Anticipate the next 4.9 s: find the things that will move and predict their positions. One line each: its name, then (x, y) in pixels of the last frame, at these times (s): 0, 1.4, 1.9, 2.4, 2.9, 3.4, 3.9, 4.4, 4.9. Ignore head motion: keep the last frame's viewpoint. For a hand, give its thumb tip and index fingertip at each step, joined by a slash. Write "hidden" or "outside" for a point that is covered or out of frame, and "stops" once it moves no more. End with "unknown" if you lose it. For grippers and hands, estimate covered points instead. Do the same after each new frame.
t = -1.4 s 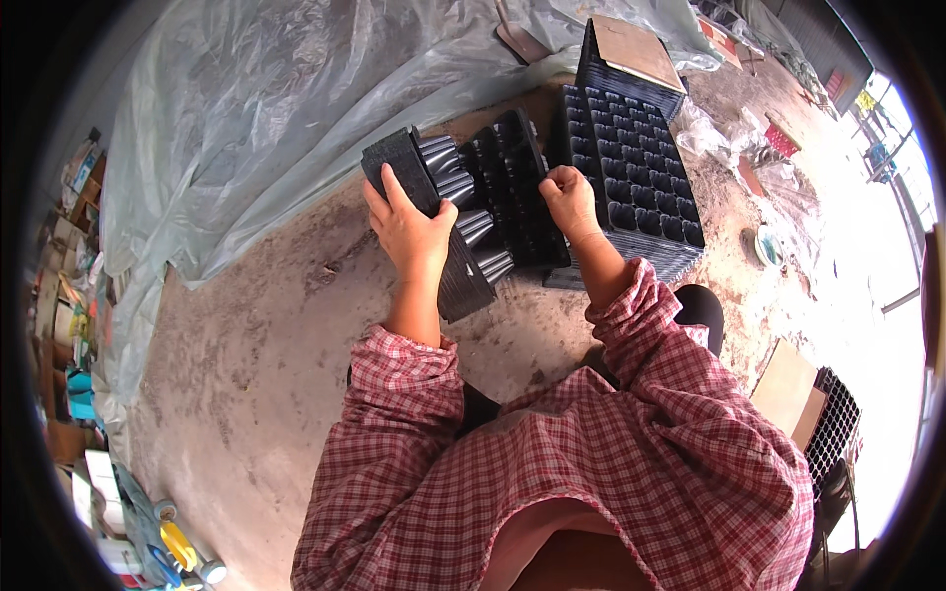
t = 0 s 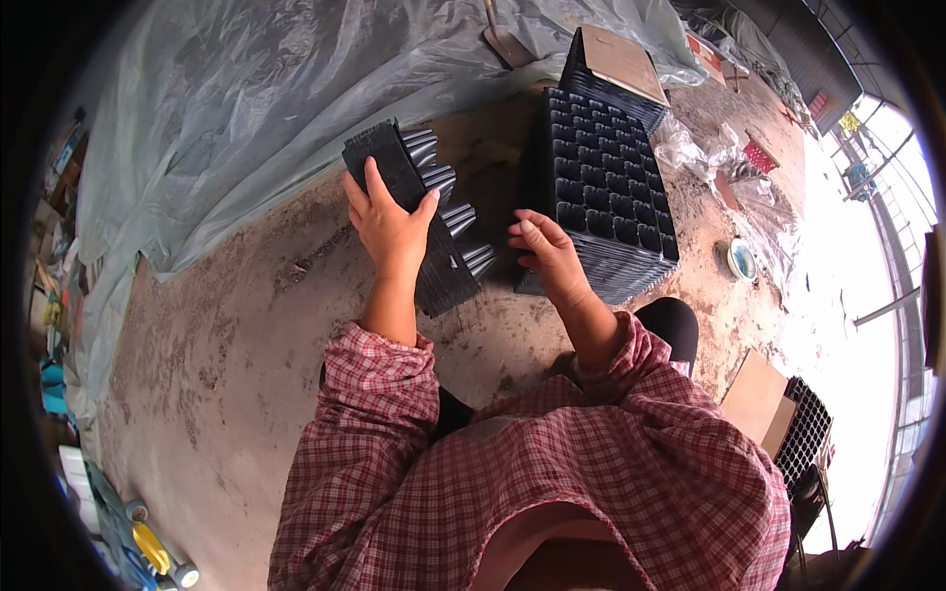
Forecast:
black seedling tray: hidden hidden (507, 188) (474, 185) (612, 123) (629, 155) (620, 171) stops
left hand: (431, 191)/(369, 159) (431, 204)/(379, 155) (408, 199)/(365, 155) (393, 206)/(348, 162) (398, 199)/(346, 162) (403, 202)/(352, 163) (412, 200)/(361, 159) (432, 199)/(373, 156) (438, 204)/(385, 155)
right hand: (524, 224)/(518, 214) (445, 215)/(450, 210) (528, 190)/(535, 192) (486, 235)/(516, 176) (660, 201)/(671, 186) (648, 211)/(653, 221) (618, 240)/(619, 240) (441, 226)/(436, 214) (460, 219)/(456, 211)

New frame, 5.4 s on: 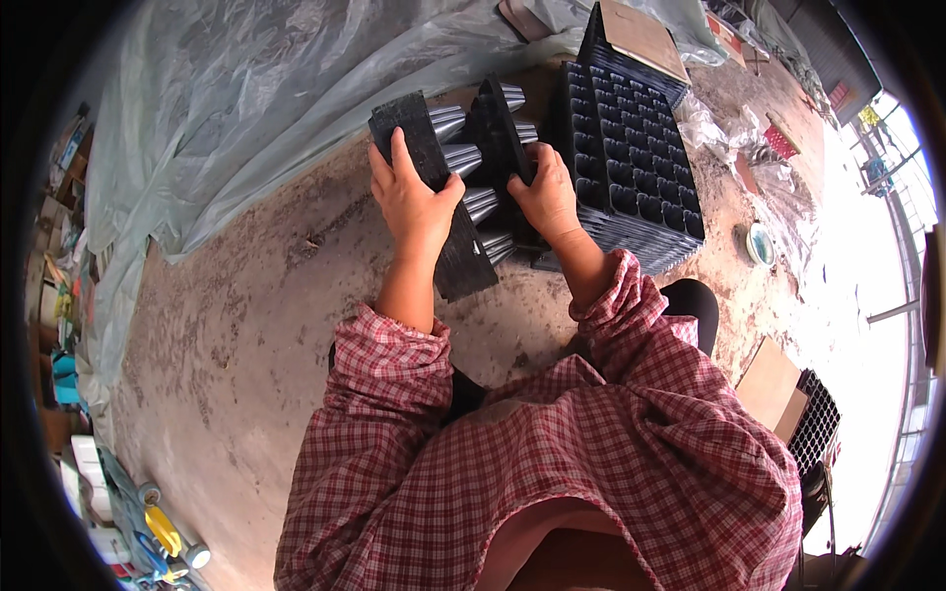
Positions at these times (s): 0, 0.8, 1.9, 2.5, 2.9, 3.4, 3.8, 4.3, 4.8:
stack of nested black seedling trays: (439, 195) (422, 197) (442, 192) (436, 195) (438, 197) (417, 201) (409, 210) (391, 240) (460, 284)
black seedling tray: (506, 160) (475, 162) (472, 180) (470, 179) (474, 175) (477, 170) (474, 189) (497, 200) (478, 190)
left hand: (451, 178)/(396, 130) (437, 171)/(440, 157) (471, 177)/(454, 167) (456, 184)/(450, 163) (460, 181)/(452, 160) (438, 174)/(429, 161) (438, 180)/(427, 164) (369, 203)/(307, 193) (451, 291)/(399, 265)
right hand: (514, 177)/(530, 151) (472, 182)/(481, 166) (479, 188)/(469, 184) (477, 190)/(477, 185) (474, 189)/(485, 186) (480, 191)/(493, 186) (476, 204)/(482, 202) (512, 237)/(525, 233) (485, 248)/(491, 240)

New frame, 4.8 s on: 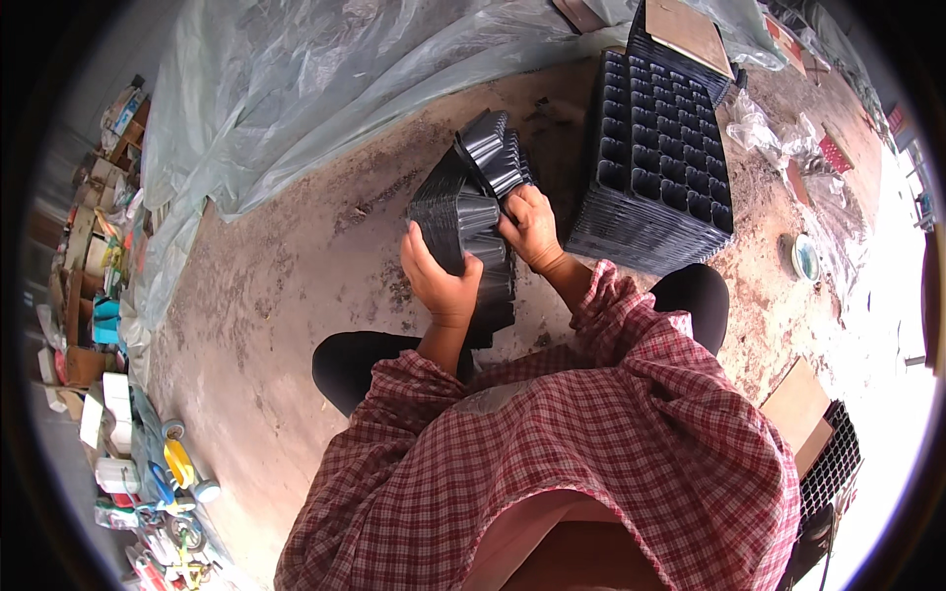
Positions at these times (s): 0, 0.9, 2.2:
stack of nested black seedling trays: (461, 244) (497, 203) (476, 245)
black seedling tray: (498, 165) (534, 156) (525, 125)
left hand: (463, 255)/(412, 224) (512, 250)/(490, 218) (440, 142)/(460, 127)
right hand: (503, 220)/(508, 213) (534, 206)/(543, 206) (606, 117)/(623, 77)

